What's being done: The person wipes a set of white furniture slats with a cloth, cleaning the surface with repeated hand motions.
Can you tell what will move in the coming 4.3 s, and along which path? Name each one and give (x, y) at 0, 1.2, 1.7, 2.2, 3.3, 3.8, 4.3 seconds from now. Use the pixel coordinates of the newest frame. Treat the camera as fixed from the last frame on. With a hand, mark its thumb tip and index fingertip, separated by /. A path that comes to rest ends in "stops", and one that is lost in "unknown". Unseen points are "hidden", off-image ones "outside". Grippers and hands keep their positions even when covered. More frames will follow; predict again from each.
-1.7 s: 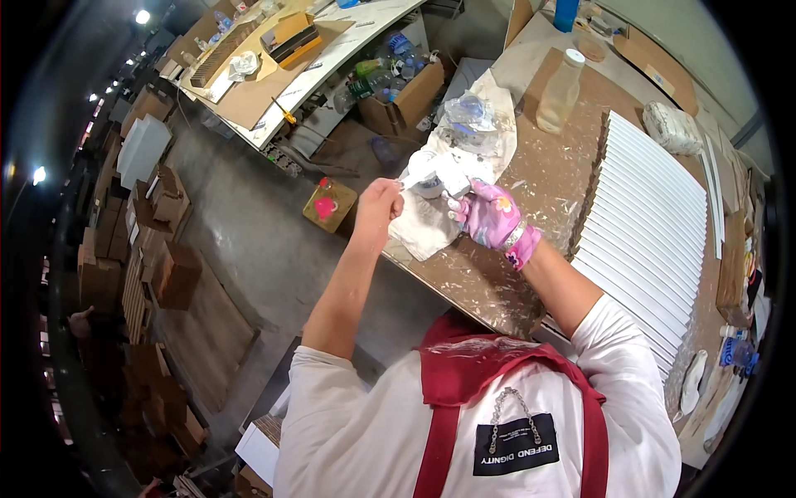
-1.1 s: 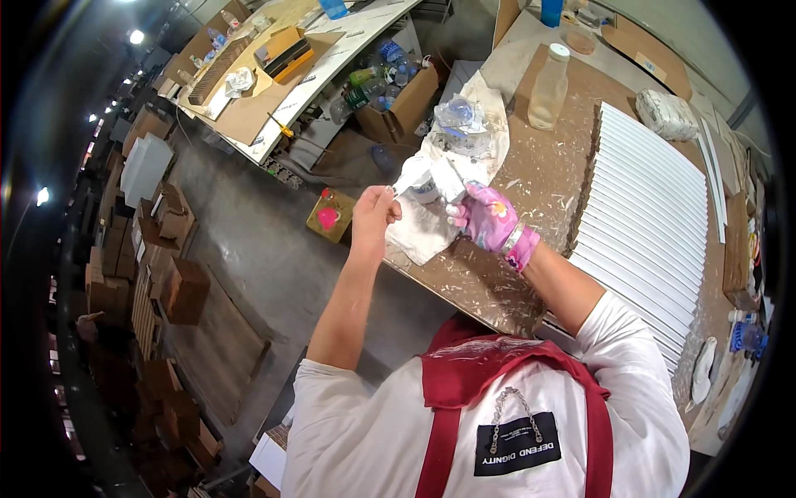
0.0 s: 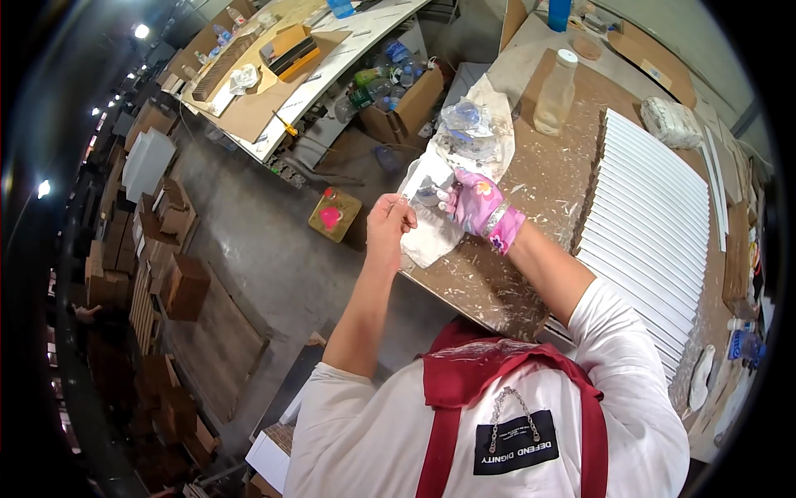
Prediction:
wide metal putty scraper: (438, 174) (438, 159) (452, 172) (447, 169) (445, 174) (444, 159) (447, 179)
narrow putty applicator: (412, 188) (420, 182) (408, 177) (410, 181) (432, 173) (415, 184) (411, 174)
left hand: (407, 200)/(409, 203) (411, 194)/(409, 194) (395, 190)/(397, 195) (400, 195)/(403, 199) (427, 186)/(429, 190) (406, 198)/(403, 199) (405, 190)/(401, 191)

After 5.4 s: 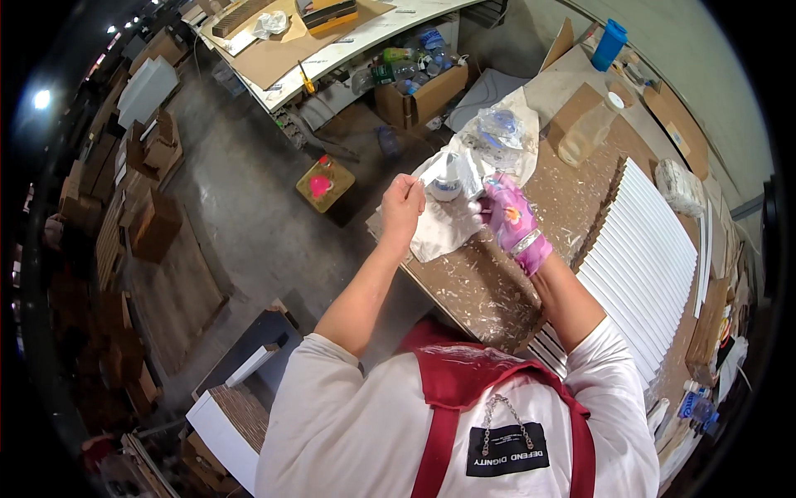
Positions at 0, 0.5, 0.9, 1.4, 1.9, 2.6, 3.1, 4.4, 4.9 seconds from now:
wide metal putty scraper: (470, 178) (457, 135) (485, 155) (461, 180) (486, 185) (490, 190) (500, 177) (483, 180) (495, 177)
left hand: (421, 184)/(422, 190) (430, 185)/(427, 190) (411, 184)/(411, 185) (429, 191)/(430, 193) (414, 183)/(409, 186) (435, 177)/(427, 176) (412, 168)/(409, 166) (444, 199)/(432, 162) (447, 195)/(437, 160)
right hand: (484, 182)/(479, 186) (474, 144)/(475, 135) (502, 158)/(490, 163) (476, 178)/(459, 177) (507, 193)/(493, 194) (506, 208)/(490, 209) (513, 189)/(494, 193) (497, 186)/(494, 184) (515, 202)/(511, 179)

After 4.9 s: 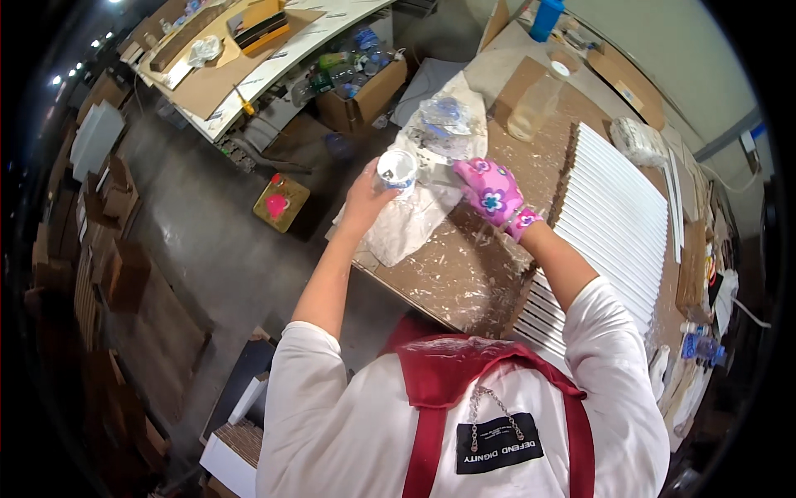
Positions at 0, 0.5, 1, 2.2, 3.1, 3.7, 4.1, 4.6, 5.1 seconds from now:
wide metal putty scraper: (439, 166) (609, 262) (621, 319) (577, 335) (621, 363) (593, 361) (580, 325) (551, 332) (514, 330)
left hand: (395, 194)/(378, 160) (420, 222)/(424, 222) (498, 346)/(520, 299) (497, 338)/(525, 289) (499, 335)/(524, 284) (493, 321)/(523, 278) (491, 323)/(505, 273) (499, 337)/(503, 287) (501, 337)/(501, 293)
right hand: (464, 186)/(456, 164) (616, 278)/(601, 265) (616, 333)/(630, 318) (594, 340)/(590, 331) (614, 378)/(618, 372) (594, 371)/(592, 368) (576, 338)/(576, 337) (558, 352)/(559, 340) (530, 342)/(530, 331)

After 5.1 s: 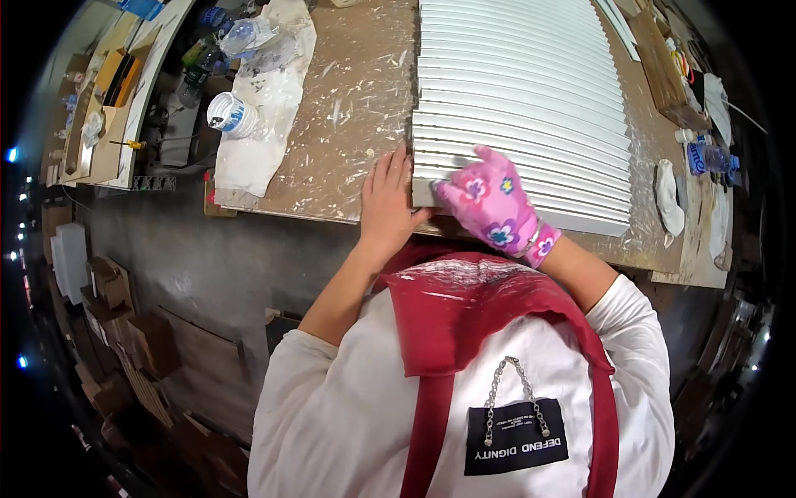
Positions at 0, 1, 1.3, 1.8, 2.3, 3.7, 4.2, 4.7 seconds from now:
wide metal putty scraper: (425, 193) (471, 111) (523, 180) (630, 216) (474, 172) (418, 184) (485, 112) (433, 104)
left hand: (433, 207)/(405, 159) (431, 209)/(405, 159) (421, 212)/(397, 161) (413, 209)/(392, 155) (424, 210)/(403, 155) (429, 214)/(408, 163) stops
right hand: (456, 200)/(446, 187) (488, 145)/(486, 121) (537, 209)/(540, 184) (621, 226)/(623, 227) (499, 197)/(499, 182) (446, 197)/(443, 188) (489, 140)/(483, 111) (459, 128)/(449, 109)

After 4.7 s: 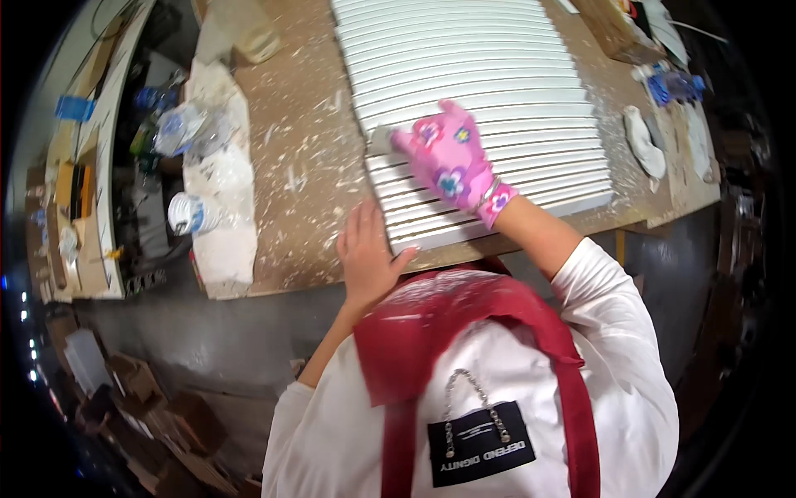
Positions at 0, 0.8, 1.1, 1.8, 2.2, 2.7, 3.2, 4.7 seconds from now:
wide metal putty scraper: (383, 141) (586, 103) (367, 147) (433, 110) (600, 84) (586, 89) (504, 62) (373, 126)
left hand: (412, 250)/(372, 206) (402, 256)/(366, 192) (409, 251)/(366, 191) (400, 256)/(359, 195) (382, 235)/(339, 184) (338, 128)/(354, 118) (341, 152)/(340, 135) (317, 137)/(338, 122)
right hand: (417, 157)/(401, 141) (587, 119)/(593, 113) (417, 143)/(404, 135) (447, 121)/(444, 122) (607, 95)/(606, 88) (594, 104)/(589, 99) (517, 88)/(518, 57) (406, 145)/(382, 117)

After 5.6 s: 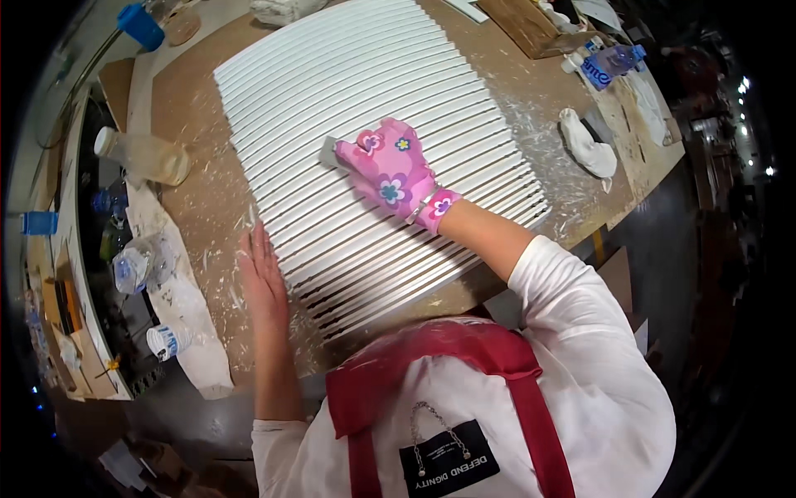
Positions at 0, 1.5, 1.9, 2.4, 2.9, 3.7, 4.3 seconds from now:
wide metal putty scraper: (332, 152) (318, 134) (453, 80) (253, 163) (409, 63) (230, 163) (415, 39)
left hand: (235, 251)/(249, 230) (276, 233)/(245, 209) (262, 197)/(236, 176) (276, 193)/(236, 179) (275, 197)/(231, 185) (264, 185)/(233, 168) (262, 185)/(229, 169)
right hand: (357, 174)/(344, 153) (342, 140)/(337, 139) (470, 103)/(463, 85) (283, 162)/(274, 159) (429, 73)/(424, 65) (264, 149)/(253, 137) (429, 45)/(419, 39)

